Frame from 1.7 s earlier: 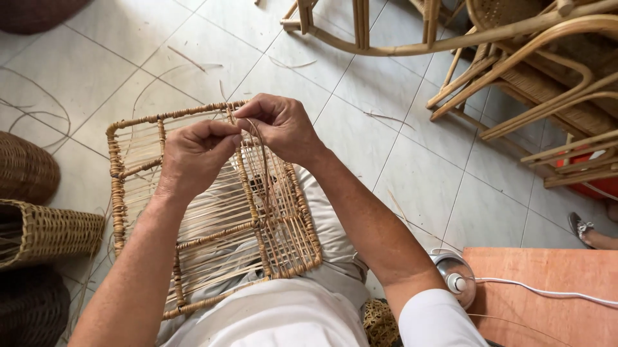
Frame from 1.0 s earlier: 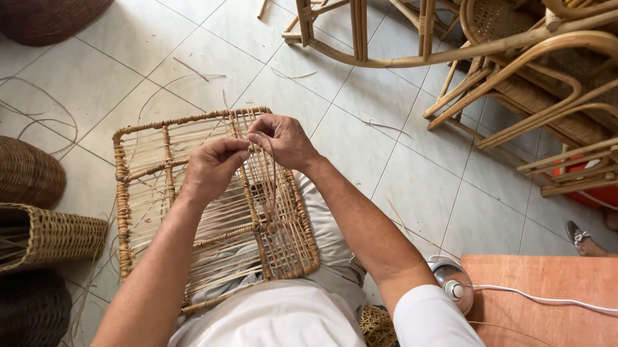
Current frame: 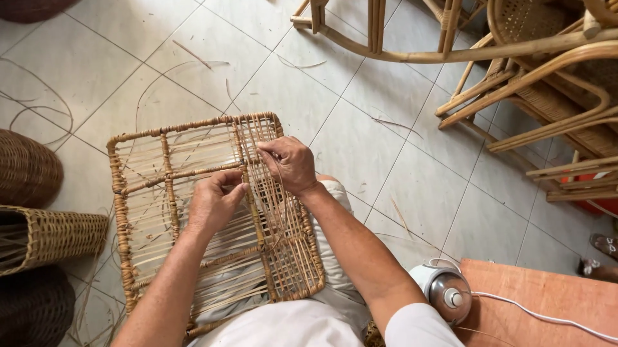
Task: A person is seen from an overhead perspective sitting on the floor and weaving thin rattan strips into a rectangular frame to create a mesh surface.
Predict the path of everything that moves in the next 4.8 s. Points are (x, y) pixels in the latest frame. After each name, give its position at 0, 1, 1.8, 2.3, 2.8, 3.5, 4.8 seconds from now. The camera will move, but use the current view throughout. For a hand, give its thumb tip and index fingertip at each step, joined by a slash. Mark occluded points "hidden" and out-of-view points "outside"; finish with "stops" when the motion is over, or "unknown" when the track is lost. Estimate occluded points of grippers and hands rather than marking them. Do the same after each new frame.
thin rattan strip: (276, 173) (269, 177) (258, 167) (256, 169) (259, 169) stops
left hand: (245, 189)/(239, 177) (258, 191)/(249, 180) (257, 190)/(246, 173) (258, 192)/(249, 173) (258, 187)/(252, 174) (259, 180)/(255, 180) (265, 179)/(259, 183)
right hand: (260, 151)/(257, 147) (253, 149)/(253, 156) (254, 142)/(250, 149) (252, 146)/(248, 155) (251, 150)/(253, 155) (250, 156)/(254, 159) (255, 160)/(258, 161)

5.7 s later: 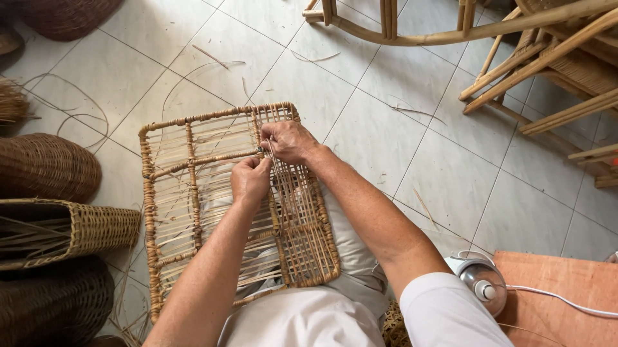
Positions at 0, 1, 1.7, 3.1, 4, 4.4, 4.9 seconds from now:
thin rattan strip: (271, 154) (262, 159) (265, 159) (272, 172) (271, 164) (268, 167) (271, 155)
left hand: (270, 163)/(269, 169) (266, 157)/(260, 168) (263, 162)/(259, 166) (268, 168)/(268, 170) (266, 163)/(255, 150) (265, 160)/(254, 150) (265, 153)/(265, 142)
right hand: (262, 142)/(267, 146) (266, 148)/(263, 142) (274, 161)/(271, 161) (278, 179)/(279, 179) (279, 167)/(279, 164) (274, 176)/(269, 171) (276, 172)/(270, 169)

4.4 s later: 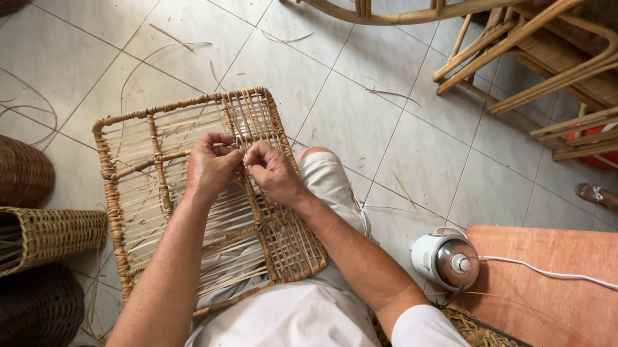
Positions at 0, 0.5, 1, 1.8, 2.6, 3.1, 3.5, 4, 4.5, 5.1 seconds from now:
thin rattan strip: (244, 158) (246, 146) (252, 165) (257, 168) (239, 149) (244, 156) (247, 156) (243, 155) (241, 159) hidden
left hand: (240, 151)/(228, 141) (240, 143)/(239, 132) (239, 164)/(239, 155) (253, 176)/(250, 173) (226, 162)/(226, 161) (237, 159)/(239, 155) (248, 169)/(247, 162) (236, 160)/(237, 158) (235, 164)/(233, 162) (219, 110)/(212, 108)
right hand: (251, 167)/(246, 162) (253, 162)/(246, 160) (265, 163)/(270, 157) (264, 164)/(273, 155) (246, 148)/(249, 141) (248, 155)/(248, 144) (247, 151)/(244, 141) (246, 152)/(238, 140) (250, 152)/(234, 142) (254, 151)/(242, 141)

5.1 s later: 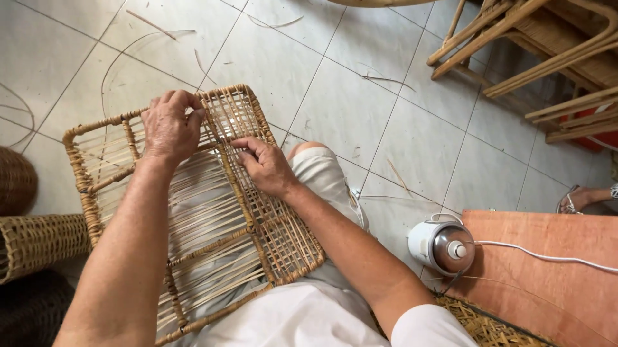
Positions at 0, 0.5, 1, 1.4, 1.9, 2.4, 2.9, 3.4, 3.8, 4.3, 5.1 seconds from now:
rectangular woven rattan frame: (193, 207) (193, 205) (191, 232) (237, 293) (214, 270) (217, 251) (215, 254) (213, 250) (211, 251) (206, 253) (201, 256)
left hand: (202, 114)/(194, 113) (202, 116)/(197, 112) (242, 148)/(231, 169) (290, 240)/(275, 235) (266, 223)/(264, 216) (242, 209)/(239, 182) (248, 220)/(246, 193) (246, 210)/(241, 185) (250, 212)/(244, 189) (257, 221)/(252, 194) (260, 211)/(254, 188)
right hand: (241, 156)/(228, 146) (261, 152)/(278, 127) (338, 170)/(350, 121) (331, 242)/(333, 238) (315, 192)/(302, 185) (284, 190)/(289, 179) (291, 178)/(290, 175) (290, 178)/(292, 179) (289, 179)/(294, 180) (286, 205)/(290, 200) (273, 210)/(271, 188)

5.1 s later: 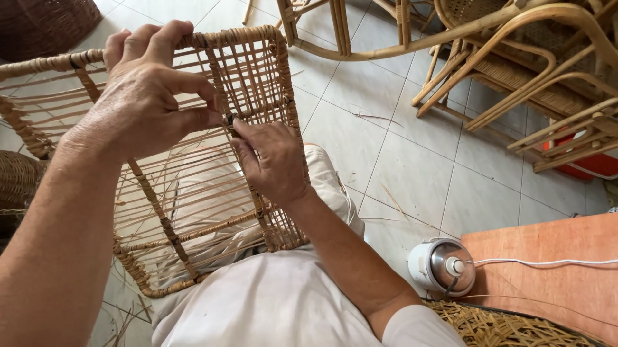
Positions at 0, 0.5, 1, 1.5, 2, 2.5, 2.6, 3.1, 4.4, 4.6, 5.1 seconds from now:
rectangular woven rattan frame: (174, 162) (174, 164) (175, 162) (176, 163) (178, 164) (176, 166) (176, 168) (180, 165) (186, 171) (189, 172) (188, 177)
left hand: (220, 123)/(216, 106) (220, 130)/(213, 111) (217, 135)/(214, 114) (211, 142)/(216, 109) (212, 134)/(210, 114) (229, 148)/(214, 108) (229, 148)/(214, 110) (228, 133)/(221, 108) (241, 145)/(220, 83) (236, 143)/(219, 79) (231, 136)/(220, 88)
right hand: (235, 143)/(234, 125) (248, 142)/(238, 130) (233, 140)/(236, 130) (243, 129)/(243, 130) (235, 132)/(234, 129) (238, 132)/(244, 130) (243, 134)/(247, 131) (262, 130)/(260, 130) (252, 130)/(252, 133) stops

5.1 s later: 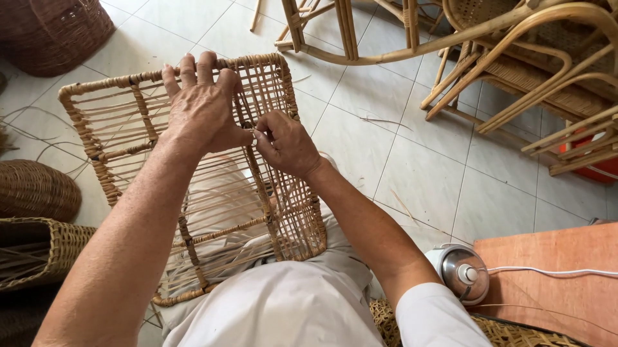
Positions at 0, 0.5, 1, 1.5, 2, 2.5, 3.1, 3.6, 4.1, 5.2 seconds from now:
rectangular woven rattan frame: (201, 176) (202, 178) (206, 184) (202, 178) (207, 192) (216, 203) stops
left hand: (242, 137)/(232, 89) (241, 120)/(240, 105) (231, 112)/(233, 108) (243, 135)/(246, 108) (243, 133)/(232, 127) (241, 151)/(235, 145) (256, 161)/(249, 151) (253, 170)/(247, 149) (252, 169)/(243, 151) (246, 157)/(247, 151)
right hand: (263, 131)/(264, 131) (255, 127)/(260, 126) (249, 135)/(250, 135) (241, 126)/(239, 130) (246, 118)/(246, 125) (261, 159)/(257, 146) (259, 161)/(254, 148) (266, 174)/(263, 173) (264, 172)/(265, 176) (251, 172)/(255, 171)

